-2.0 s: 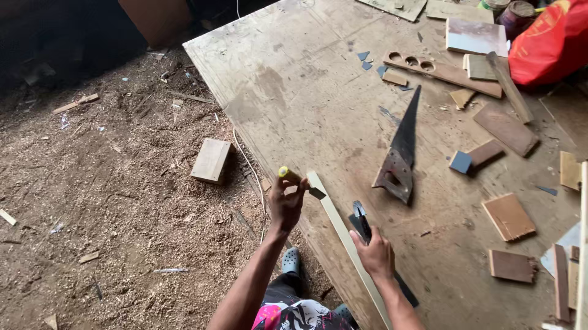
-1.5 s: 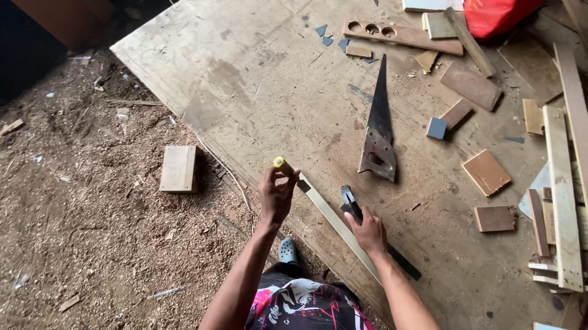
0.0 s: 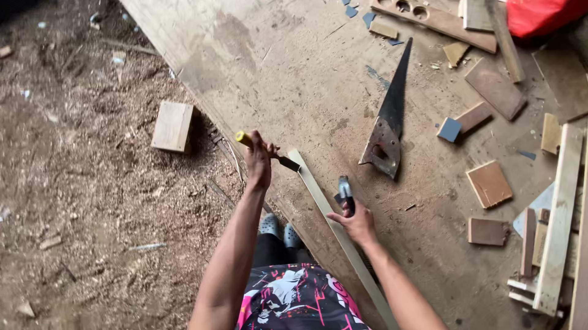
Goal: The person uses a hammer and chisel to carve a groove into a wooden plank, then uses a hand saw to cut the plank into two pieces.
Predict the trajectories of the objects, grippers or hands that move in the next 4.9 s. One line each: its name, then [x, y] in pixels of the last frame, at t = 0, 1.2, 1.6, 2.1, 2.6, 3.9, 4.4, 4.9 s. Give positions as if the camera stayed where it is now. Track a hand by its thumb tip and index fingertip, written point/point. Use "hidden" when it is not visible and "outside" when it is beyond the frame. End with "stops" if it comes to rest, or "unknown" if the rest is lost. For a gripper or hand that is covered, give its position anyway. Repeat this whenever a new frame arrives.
yellow-handled chisel: [270, 153] [291, 130] [290, 131] [292, 132] [295, 134] [297, 141] [301, 142] [309, 149]
black claw hammer: [351, 209] [346, 211] [346, 211] [346, 211] [347, 211] [352, 203] [368, 162] [362, 156]
left hand: [254, 133]/[261, 142] [284, 102]/[290, 118] [283, 105]/[290, 115] [287, 105]/[293, 114] [307, 112]/[304, 124] [308, 125]/[305, 142] [312, 129]/[309, 144] [321, 139]/[317, 148]
right hand: [329, 216]/[345, 212] [325, 215]/[342, 211] [326, 214]/[343, 212] [326, 216]/[344, 202] [327, 216]/[344, 203] [340, 196]/[346, 196] [355, 158]/[357, 156] [343, 153]/[349, 143]

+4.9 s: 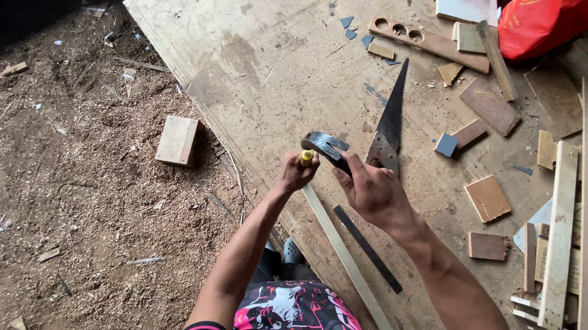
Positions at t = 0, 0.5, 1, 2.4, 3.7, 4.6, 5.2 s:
yellow-handled chisel: [305, 167] [300, 167] [300, 167] [303, 170] [292, 153] [304, 154] [304, 157]
black claw hammer: [356, 174] [355, 183] [353, 180] [351, 186] [354, 229] [364, 150] [351, 135]
left hand: [317, 157]/[313, 166] [316, 158]/[309, 166] [314, 158]/[305, 169] [317, 162]/[316, 165] [293, 136]/[292, 150] [314, 149]/[310, 150] [315, 149]/[310, 148]
right hand: [338, 171]/[344, 162] [329, 178]/[338, 169] [334, 175]/[341, 171] [334, 181]/[340, 178] [332, 227]/[348, 217] [350, 144]/[353, 136] [336, 133]/[343, 130]

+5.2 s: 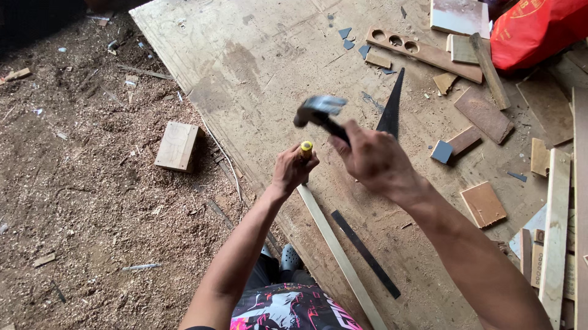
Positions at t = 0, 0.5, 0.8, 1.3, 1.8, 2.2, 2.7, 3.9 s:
yellow-handled chisel: [305, 163] [305, 163] [306, 161] [271, 139] [247, 193] [259, 196] [255, 208] [291, 260]
black claw hammer: [351, 140] [363, 133] [355, 150] [381, 195] [373, 290] [345, 260] [383, 271] [404, 298]
long pale narrow wooden plank: [338, 252] [338, 252] [338, 252] [338, 252] [338, 252] [319, 233] [317, 220] [321, 215]
left hand: [316, 155]/[311, 154] [316, 154]/[309, 154] [317, 155]/[309, 155] [253, 122]/[265, 134] [221, 180]/[234, 185] [232, 187]/[244, 190] [232, 193]/[242, 198] [272, 253]/[265, 240]
right hand: [336, 138]/[344, 136] [351, 131]/[358, 129] [337, 146]/[346, 138] [370, 191]/[373, 188] [349, 285]/[364, 275] [327, 248]/[334, 244] [375, 259]/[384, 253] [352, 302]/[363, 282]

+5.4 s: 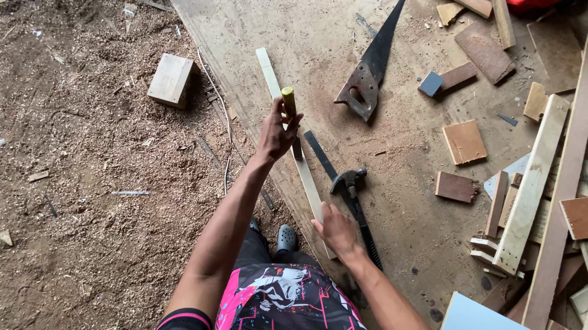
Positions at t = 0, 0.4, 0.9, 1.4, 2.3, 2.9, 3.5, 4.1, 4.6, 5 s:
black claw hammer: [360, 216] [360, 216] [360, 216] [359, 213] [367, 127] [352, 123] [353, 126] [357, 136] [349, 191] [346, 208]
left hand: [301, 116]/[289, 102] [300, 115]/[289, 99] [302, 116]/[290, 98] [302, 115]/[291, 101] [306, 120]/[296, 104] [308, 121]/[299, 105] [309, 124]/[300, 110] [311, 126]/[301, 112] [295, 113]/[286, 101] [306, 118]/[296, 105]
right hand: [312, 223]/[324, 203] [312, 222]/[323, 203] [312, 222]/[322, 202] [357, 214]/[372, 202] [361, 128]/[370, 113] [343, 123]/[353, 106] [344, 124]/[353, 110] [342, 134]/[350, 114] [329, 196]/[352, 192] [323, 213]/[348, 205]

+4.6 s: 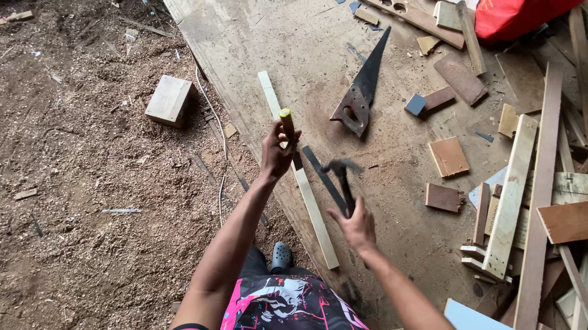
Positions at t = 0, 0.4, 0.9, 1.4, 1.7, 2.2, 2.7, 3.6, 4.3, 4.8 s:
yellow-handled chisel: [292, 141] [300, 145] [301, 146] [301, 143] [304, 147] [305, 151] [306, 150] [308, 148] [289, 149] [288, 151]
black claw hammer: [350, 204] [344, 222] [343, 222] [342, 224] [343, 224] [372, 179] [385, 131] [365, 157] [343, 223] [342, 223]
left hand: [298, 133]/[290, 122] [308, 138]/[300, 126] [311, 140]/[303, 128] [309, 138]/[301, 124] [313, 143]/[306, 130] [314, 147]/[308, 136] [317, 148]/[310, 135] [319, 150]/[312, 138] [295, 141]/[288, 133] [296, 145]/[288, 137]
right hand: [328, 209]/[349, 207] [321, 228]/[343, 221] [320, 228]/[342, 221] [319, 229]/[342, 222] [319, 229]/[342, 222] [365, 176]/[365, 177] [371, 131]/[379, 128] [356, 154]/[362, 150] [321, 226]/[346, 214] [320, 228]/[343, 218]

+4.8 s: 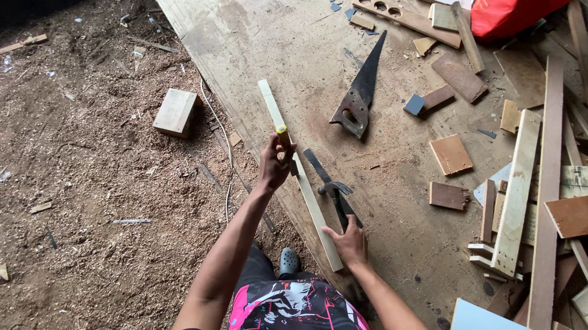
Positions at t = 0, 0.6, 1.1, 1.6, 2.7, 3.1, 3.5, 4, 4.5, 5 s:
black claw hammer: [345, 224] [343, 225] [343, 226] [344, 226] [343, 226] [352, 181] [340, 146] [347, 131] [369, 118] [355, 184]
left hand: [295, 146]/[287, 139] [296, 143]/[287, 131] [297, 138]/[287, 126] [297, 138]/[288, 127] [297, 139]/[289, 128] [303, 147]/[294, 136] stops
right hand: [322, 229]/[346, 219] [323, 230]/[345, 220] [323, 230]/[346, 219] [323, 230]/[347, 216] [322, 229]/[345, 216] [346, 178]/[346, 183] [328, 144]/[335, 144] [340, 131]/[342, 134] [361, 118]/[363, 120] [345, 180]/[348, 184]

